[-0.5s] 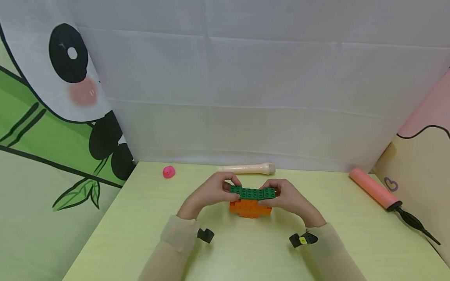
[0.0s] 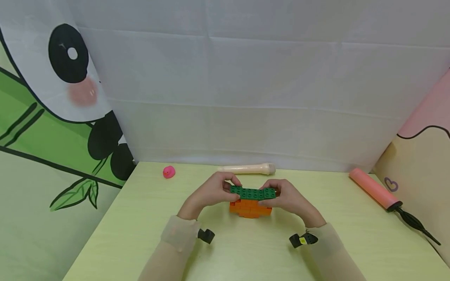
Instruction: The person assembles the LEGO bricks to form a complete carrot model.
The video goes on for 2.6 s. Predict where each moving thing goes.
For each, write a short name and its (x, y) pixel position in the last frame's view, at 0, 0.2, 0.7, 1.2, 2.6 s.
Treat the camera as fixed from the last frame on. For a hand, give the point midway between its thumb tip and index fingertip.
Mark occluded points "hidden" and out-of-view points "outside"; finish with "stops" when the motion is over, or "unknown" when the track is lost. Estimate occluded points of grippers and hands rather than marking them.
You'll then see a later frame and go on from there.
left hand: (234, 193) (234, 193) (236, 195) (232, 200) (227, 204)
right hand: (253, 199) (253, 199) (254, 198) (259, 205) (259, 207)

